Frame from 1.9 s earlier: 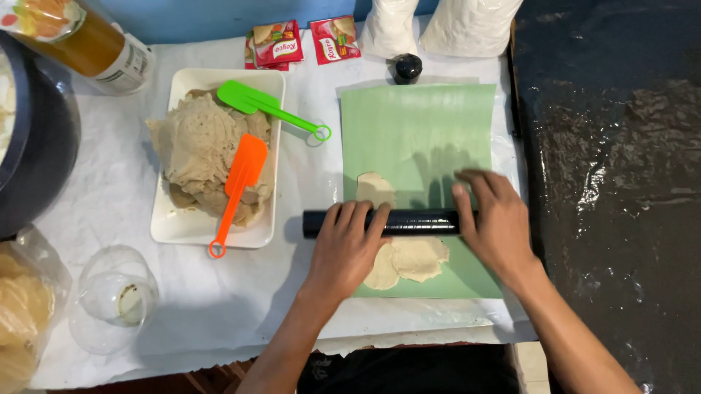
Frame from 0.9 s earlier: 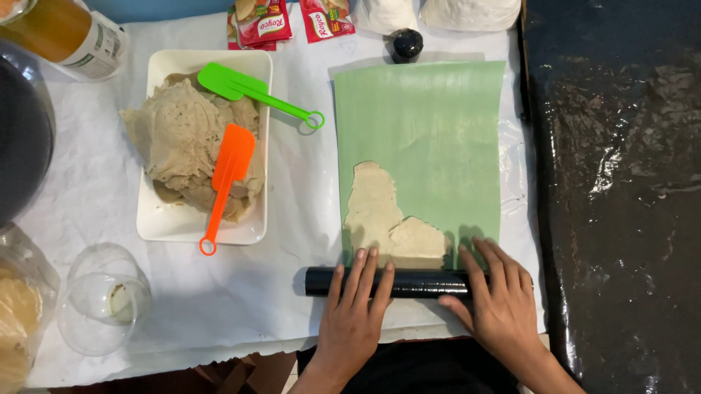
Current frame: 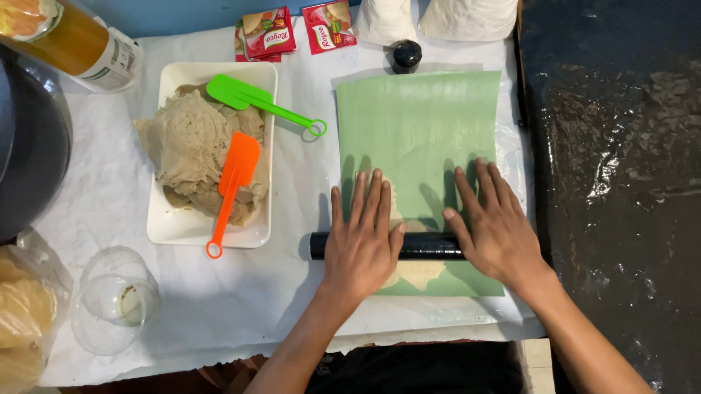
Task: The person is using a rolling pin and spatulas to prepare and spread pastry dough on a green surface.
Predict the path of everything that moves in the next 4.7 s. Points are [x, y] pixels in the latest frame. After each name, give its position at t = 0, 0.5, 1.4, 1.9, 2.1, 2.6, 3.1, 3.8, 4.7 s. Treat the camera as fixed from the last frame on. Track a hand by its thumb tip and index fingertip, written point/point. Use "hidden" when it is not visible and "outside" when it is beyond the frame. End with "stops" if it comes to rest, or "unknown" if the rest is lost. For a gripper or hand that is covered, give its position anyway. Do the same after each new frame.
black rolling pin: [422, 245] [419, 265] [412, 205] [418, 213] [424, 261] [410, 219] [413, 269] [406, 236] [412, 261]
left hand: [401, 226]/[383, 182] [392, 283]/[378, 246] [381, 153]/[364, 128] [400, 238]/[389, 201] [403, 285]/[393, 251] [390, 196]/[371, 155] [388, 299]/[376, 258] [392, 228]/[371, 184] [371, 279]/[374, 254]
right hand: [448, 212]/[462, 170] [441, 279]/[460, 233] [440, 130]/[454, 104] [454, 202]/[463, 185] [448, 273]/[465, 240] [435, 185]/[445, 144] [438, 292]/[460, 243] [429, 224]/[452, 179] [455, 281]/[457, 246]

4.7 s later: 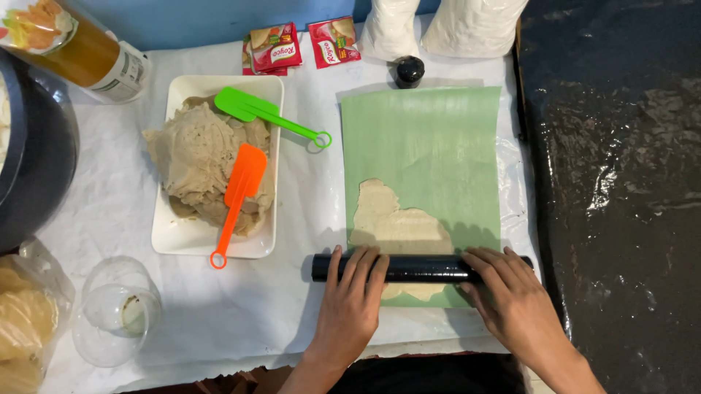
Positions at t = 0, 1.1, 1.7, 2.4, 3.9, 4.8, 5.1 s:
black rolling pin: [422, 268] [430, 186] [421, 225] [417, 190] [416, 177] stops
orange spatula: [241, 190] [241, 190] [241, 190] [241, 190] [242, 181] [252, 188] [261, 190]
left hand: [380, 286]/[384, 261] [410, 206]/[408, 168] [407, 224]/[390, 184] [394, 210]/[387, 176] [242, 219]/[230, 207] [246, 218]/[239, 220] [257, 216]/[252, 224]
right hand: [465, 289]/[468, 253] [493, 111]/[492, 106] [434, 217]/[453, 171] [453, 137]/[455, 124] [439, 135]/[449, 109] [286, 232]/[293, 194] [289, 227]/[295, 192]

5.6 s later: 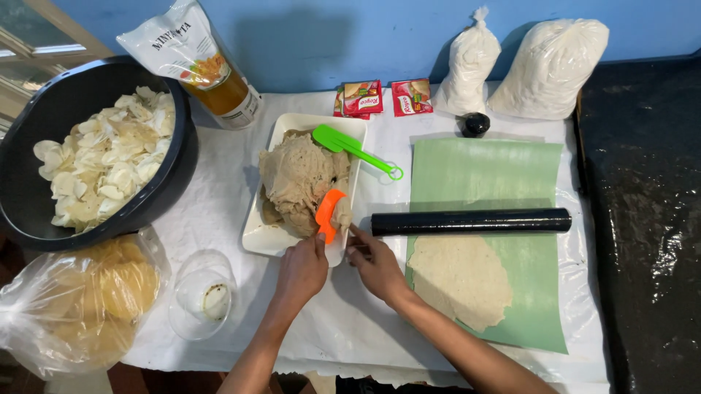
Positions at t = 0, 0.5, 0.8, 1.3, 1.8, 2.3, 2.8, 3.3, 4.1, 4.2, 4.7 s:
black rolling pin: [471, 222] [471, 222] [471, 222] [471, 222] [471, 222] [471, 222] [471, 222] [471, 222] [457, 220] [471, 243] [475, 290]
orange spatula: [325, 223] [360, 247] [453, 280] [512, 293] [504, 310] [515, 301] [505, 290] [331, 206] [339, 215] stops
green sheet: [484, 235] [484, 235] [484, 235] [484, 235] [484, 235] [484, 235] [484, 235] [473, 224] [462, 219] [453, 224] [453, 224]
small lump of dough: [342, 213] [386, 231] [500, 268] [563, 284] [568, 291] [569, 294] [570, 298] [523, 283] stops
left hand: [322, 236]/[321, 247] [351, 265]/[352, 290] [439, 290]/[428, 311] [463, 313]/[487, 283] [454, 332]/[498, 300] [463, 324]/[499, 292] [452, 314]/[493, 284] [317, 248]/[319, 211] [451, 237]/[456, 207] [459, 261]/[465, 227] [467, 306]/[480, 275]
right hand: [349, 253]/[350, 227] [391, 272]/[391, 246] [508, 327]/[509, 307] [550, 349]/[573, 331] [539, 350]/[558, 328] [534, 347]/[554, 327] [530, 346]/[552, 322] [522, 342]/[544, 316] [517, 341]/[533, 306] [515, 343]/[531, 307] [522, 267]/[539, 241]

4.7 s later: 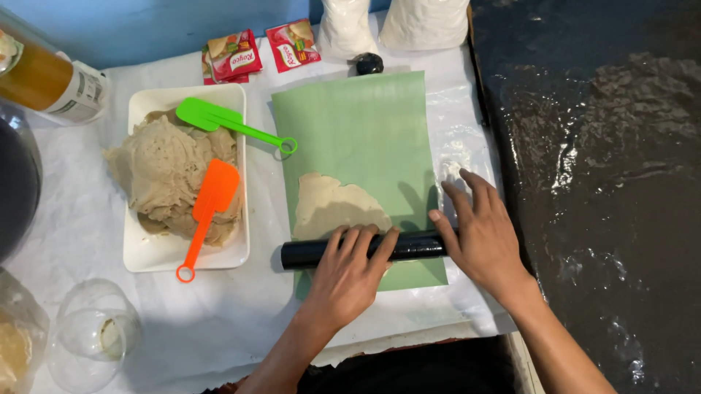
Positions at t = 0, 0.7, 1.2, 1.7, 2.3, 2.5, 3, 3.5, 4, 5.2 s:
black rolling pin: [392, 247] [391, 274] [395, 269] [394, 241] [393, 205] [386, 217] [396, 276] [397, 256] [399, 250] [390, 232]
left hand: [388, 265]/[395, 231] [371, 306]/[389, 276] [379, 288]/[375, 255] [388, 237]/[366, 200] [387, 225]/[380, 189] [387, 236]/[381, 201] [399, 293]/[379, 248] [403, 252]/[374, 205] [386, 261]/[368, 221] [383, 251]/[378, 215]
right hand: [435, 213]/[450, 182] [437, 291]/[448, 247] [448, 284]/[454, 244] [439, 226]/[447, 188] [450, 135]/[453, 123] [449, 186]/[455, 170] [441, 273]/[453, 232] [440, 225]/[454, 187] [429, 254]/[444, 213] [436, 224]/[444, 207]

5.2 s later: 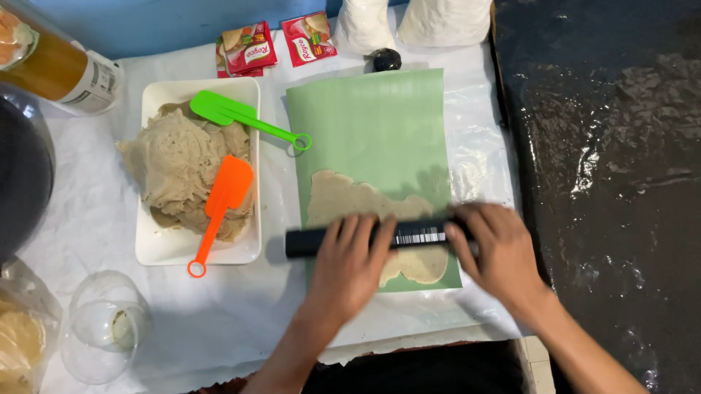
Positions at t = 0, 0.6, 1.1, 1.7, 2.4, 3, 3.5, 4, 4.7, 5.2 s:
black rolling pin: [401, 234] [404, 249] [410, 263] [404, 204] [402, 184] [315, 225] [304, 212] [304, 220] stops
orange spatula: [222, 200] [222, 200] [222, 200] [222, 200] [222, 200] [222, 200] [222, 200] [206, 206] [218, 218] [229, 221]
green sheet: [373, 178] [373, 178] [373, 178] [373, 178] [373, 180] [421, 188] [427, 193] [428, 203] stops
flattened beige dough: [370, 232] [370, 232] [370, 232] [370, 232] [380, 236] [424, 242] stops
left hand: [393, 254]/[389, 217] [401, 237]/[384, 193] [396, 289]/[381, 259] [393, 172]/[371, 129] [386, 211]/[370, 177] [321, 249]/[296, 237] [305, 245]/[278, 229] [208, 238]/[205, 230] [212, 236]/[207, 252] [226, 230]/[226, 253]
right hand: [448, 228]/[457, 210] [442, 222]/[452, 182] [445, 266]/[466, 213] [433, 161]/[449, 126] [459, 263]/[452, 261] [511, 275]/[506, 261] [508, 288]/[512, 265] [338, 270]/[340, 241] [271, 256]/[274, 221] [273, 254]/[272, 218]

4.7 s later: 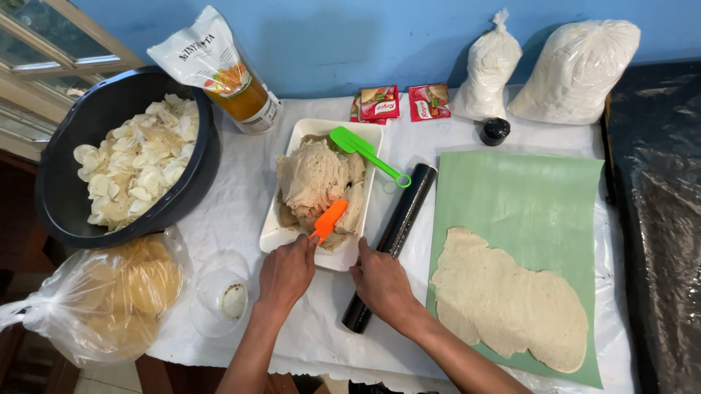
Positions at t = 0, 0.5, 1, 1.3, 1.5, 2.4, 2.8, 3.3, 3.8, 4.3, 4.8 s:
orange spatula: [324, 225] [332, 231] [331, 238] [328, 240] [328, 242] [303, 234] [301, 226] [314, 244] [328, 243] [354, 257] [532, 258]
small lump of dough: hidden hidden [350, 212] [346, 210] [344, 211] [341, 218] [341, 218] [348, 224] [354, 227] [381, 232] [570, 261]
left hand: [314, 240]/[305, 253] [325, 238]/[318, 258] [324, 237]/[309, 266] [320, 239]/[307, 270] [318, 239]/[308, 271] [299, 246]/[304, 280] [296, 246]/[293, 259] [308, 252]/[297, 271] [323, 245]/[316, 269] [348, 263]/[340, 293] [513, 257]/[499, 261]
right hand: [355, 270]/[363, 241] [357, 269]/[362, 238] [356, 267]/[363, 236] [357, 266]/[362, 236] [357, 265]/[363, 235] [358, 267]/[360, 245] [369, 245]/[372, 230] [367, 256]/[371, 242] [363, 255]/[368, 227] [394, 257]/[398, 224] [573, 296]/[582, 274]

